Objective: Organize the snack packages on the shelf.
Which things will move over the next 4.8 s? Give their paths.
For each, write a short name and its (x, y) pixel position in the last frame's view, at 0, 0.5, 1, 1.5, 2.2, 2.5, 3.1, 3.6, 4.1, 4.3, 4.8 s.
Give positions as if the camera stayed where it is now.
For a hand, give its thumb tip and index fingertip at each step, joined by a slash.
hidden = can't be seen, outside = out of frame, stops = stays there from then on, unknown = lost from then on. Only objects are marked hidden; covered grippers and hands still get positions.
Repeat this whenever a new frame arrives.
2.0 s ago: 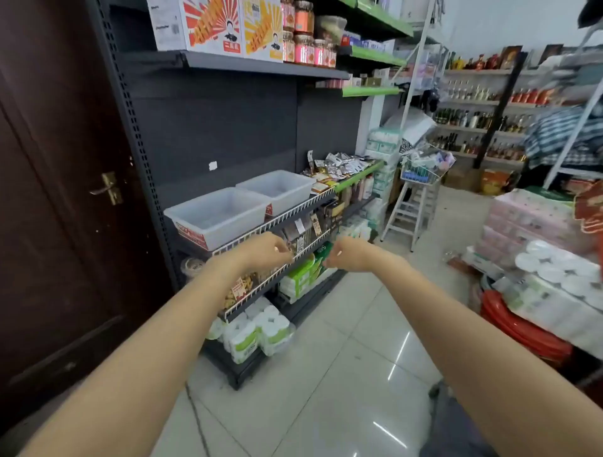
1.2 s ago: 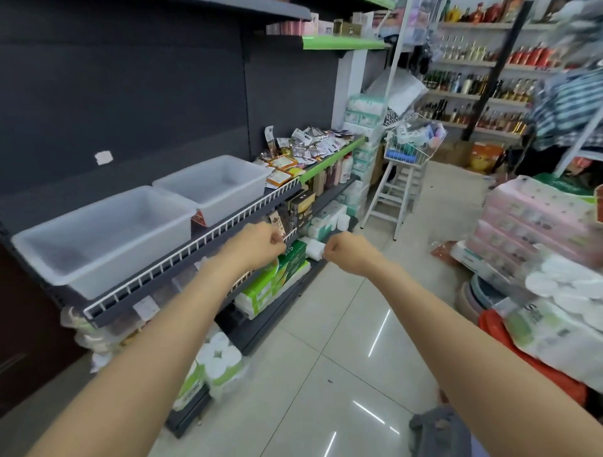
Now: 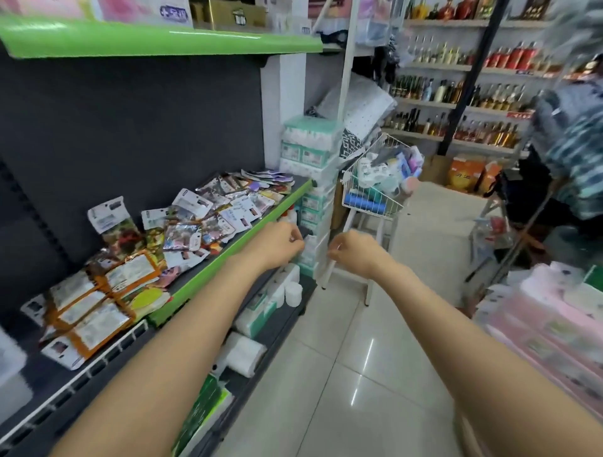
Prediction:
green apple gummy pouch: hidden hidden hidden hidden (268, 166) (268, 166) (263, 167) (258, 167) (270, 153) (269, 163) (267, 167)
white and purple pouch: hidden hidden hidden (274, 188) (274, 188) (274, 188) (285, 151) (295, 111) stops
left hand: (301, 241)/(303, 247) (330, 180)/(328, 183) (309, 148)/(308, 153) (281, 143)/(281, 148) (267, 176)/(254, 169) (266, 181)/(255, 175) (251, 174)/(239, 171) (242, 170)/(241, 171) (275, 160)/(273, 157) (275, 174)/(276, 170) (266, 184)/(245, 173)
right hand: (329, 249)/(330, 248) (351, 188)/(349, 191) (327, 151)/(326, 156) (294, 137)/(290, 141) (272, 172)/(264, 165) (275, 178)/(265, 171) (270, 166)/(265, 165) (272, 176)/(264, 173) (284, 154)/(280, 152) (278, 161)/(270, 155) (275, 174)/(265, 166)

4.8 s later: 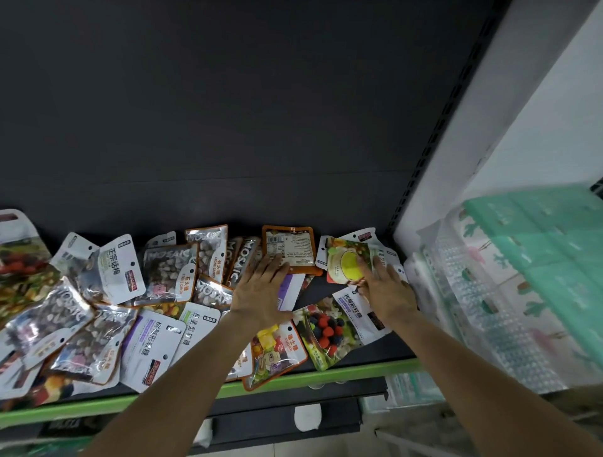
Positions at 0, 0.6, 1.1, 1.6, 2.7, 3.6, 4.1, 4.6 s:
green apple gummy pouch: (356, 262) (358, 263) (358, 263) (370, 253) (357, 249) stops
white and purple pouch: (367, 317) (367, 317) (375, 308) (382, 299) (349, 295) (358, 300) stops
berry gummy pouch: (337, 325) (341, 328) (305, 296) (310, 260) hidden hidden hidden hidden
white and purple pouch: (288, 291) (288, 291) (288, 291) (288, 291) (288, 291) (288, 291) (260, 297) (273, 301)
orange pouch with printed label: (289, 249) (289, 249) (289, 249) hidden (295, 253) (265, 258) stops
left hand: (301, 308)/(286, 254) (330, 340)/(322, 290) (306, 284)/(311, 257) (313, 245)/(308, 220) (290, 275)/(293, 244) (204, 266)/(213, 224) (209, 280)/(218, 251) (256, 295)/(258, 257)
right hand: (361, 286)/(358, 254) (356, 300)/(361, 268) (376, 291)/(364, 267) (373, 284)/(372, 271) (345, 304)/(358, 272) (258, 291)/(274, 255) (261, 287)/(266, 258) (278, 287)/(291, 274)

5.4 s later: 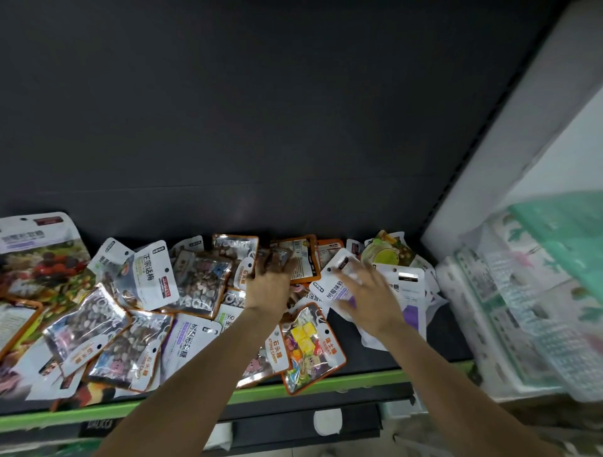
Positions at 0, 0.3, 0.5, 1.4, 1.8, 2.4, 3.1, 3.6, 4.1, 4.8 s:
berry gummy pouch: hidden hidden hidden (356, 290) (367, 287) (377, 273) stops
white and purple pouch: (344, 285) (397, 303) (408, 308) (400, 320) stops
orange-edged colorful candy pouch: (309, 347) (309, 347) (309, 347) (309, 347) (309, 347) (294, 337) (268, 339) (272, 336) (270, 329) (270, 329)
berry gummy pouch: hidden hidden hidden hidden hidden (319, 311) (312, 314) (311, 305) (339, 319) (340, 325)
left hand: (292, 287)/(296, 251) (286, 275)/(293, 247) (292, 287)/(294, 251) (308, 318)/(293, 260) (303, 307)/(294, 257) (282, 333)/(296, 289) (269, 342)/(275, 303) (285, 346)/(288, 281) (308, 310)/(310, 264) (259, 303)/(266, 263)
right hand: (335, 296)/(334, 263) (361, 297)/(387, 271) (348, 294)/(362, 265) (381, 276)/(372, 257) (350, 308)/(353, 272) (327, 315)/(327, 285) (308, 322)/(325, 295) (325, 298)/(324, 279) (345, 308)/(350, 280) (312, 283)/(334, 257)

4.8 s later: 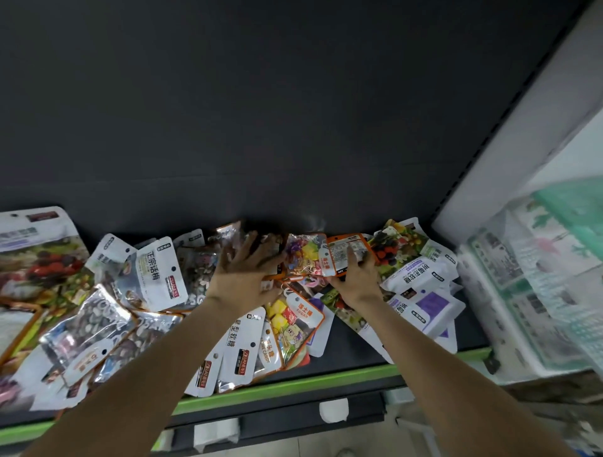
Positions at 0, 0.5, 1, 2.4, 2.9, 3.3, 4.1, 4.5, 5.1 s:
orange-edged colorful candy pouch: (294, 320) (294, 320) (294, 320) (294, 320) (295, 326) (278, 318) (273, 320) stops
orange pouch with printed label: (348, 253) (347, 249) (363, 251) (236, 250) (232, 254) stops
berry gummy pouch: (360, 321) (360, 321) (360, 321) (360, 321) (360, 322) (359, 322) (410, 326) stops
pink chocolate snack pouch: hidden hidden (321, 276) (309, 263) (354, 263) (381, 257) (375, 252) stops
white and purple pouch: (319, 328) (319, 328) (319, 328) (319, 328) (319, 328) (319, 328) (319, 328) (342, 266) (349, 280)
orange-edged colorful candy pouch: (308, 255) (308, 255) (320, 253) (189, 279) stops
left hand: (275, 298)/(279, 256) (288, 287)/(290, 239) (312, 258)/(324, 245) (286, 304)/(279, 245) (312, 314)/(279, 245) (281, 312)/(274, 251) (290, 314)/(274, 253) (291, 317)/(274, 254) (296, 314)/(274, 252)
right hand: (327, 275)/(348, 248) (338, 260)/(367, 234) (372, 257)/(392, 230) (324, 263)/(319, 249) (330, 294)/(332, 265) (341, 287)/(351, 269) (334, 292)/(335, 295) (358, 279)/(356, 276) (334, 290)/(329, 277)

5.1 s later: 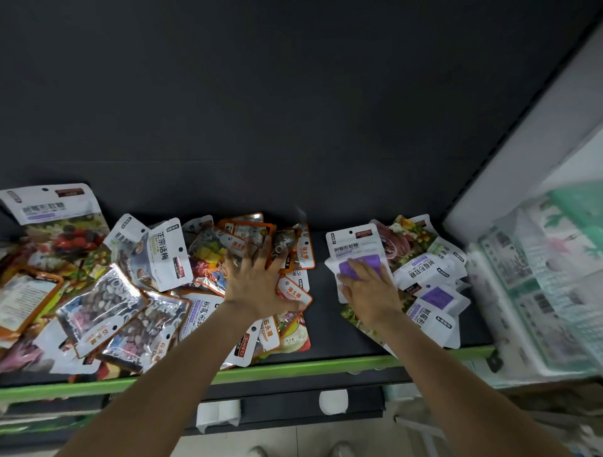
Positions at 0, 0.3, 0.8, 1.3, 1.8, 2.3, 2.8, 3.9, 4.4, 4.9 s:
orange-edged colorful candy pouch: (288, 302) (288, 302) (288, 302) (288, 302) (288, 302) (288, 302) (284, 301) (268, 301) (268, 311) (266, 309)
white and purple pouch: (358, 261) (336, 253) stops
pink chocolate snack pouch: (298, 280) (298, 280) (301, 280) (303, 280) (306, 280) (347, 266) (370, 251) (378, 246) stops
green apple gummy pouch: (291, 336) (291, 336) (291, 336) (291, 336) (291, 336) (291, 336) (291, 336) (301, 305) (326, 300) (369, 284)
left hand: (303, 300)/(285, 239) (285, 301)/(280, 240) (291, 276)/(290, 227) (278, 281)/(274, 236) (281, 282)/(275, 237) (284, 283)/(278, 237) (301, 309)/(285, 256) (267, 305)/(273, 267) (284, 292)/(277, 259) (284, 276)/(290, 244)
right hand: (342, 280)/(337, 267) (323, 272)/(327, 256) (294, 270)/(285, 263) (298, 263)/(303, 258) (317, 264)/(317, 245) (379, 272)/(366, 248) (340, 279)/(344, 246) (296, 303)/(319, 275) (338, 285)/(340, 255) (351, 274)/(369, 249)

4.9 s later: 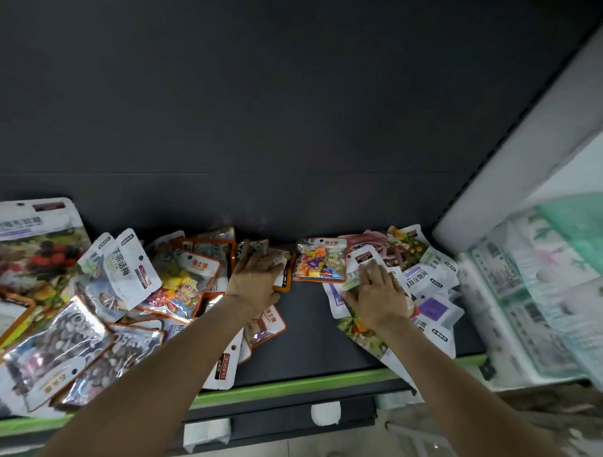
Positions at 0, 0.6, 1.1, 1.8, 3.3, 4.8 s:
orange pouch with printed label: (212, 253) (209, 260) hidden hidden (193, 265) (193, 265)
green apple gummy pouch: (366, 297) (383, 300) (383, 300) (353, 304) (323, 321) (323, 321)
orange-edged colorful candy pouch: (320, 260) (301, 254) (209, 264) (189, 278) (59, 281) (106, 283)
white and blue plum pouch: (123, 273) (123, 273) (123, 273) (123, 273) (50, 259) (304, 266)
left hand: (279, 289)/(285, 256) (240, 293)/(228, 256) (195, 272)/(195, 238) (262, 290)/(266, 258) (62, 283)/(60, 259) (262, 241)/(271, 234)
right hand: (347, 286)/(364, 261) (324, 259)/(321, 248) (234, 277)/(223, 247) (320, 296)/(319, 262) (108, 291)/(117, 251) (334, 280)/(333, 271)

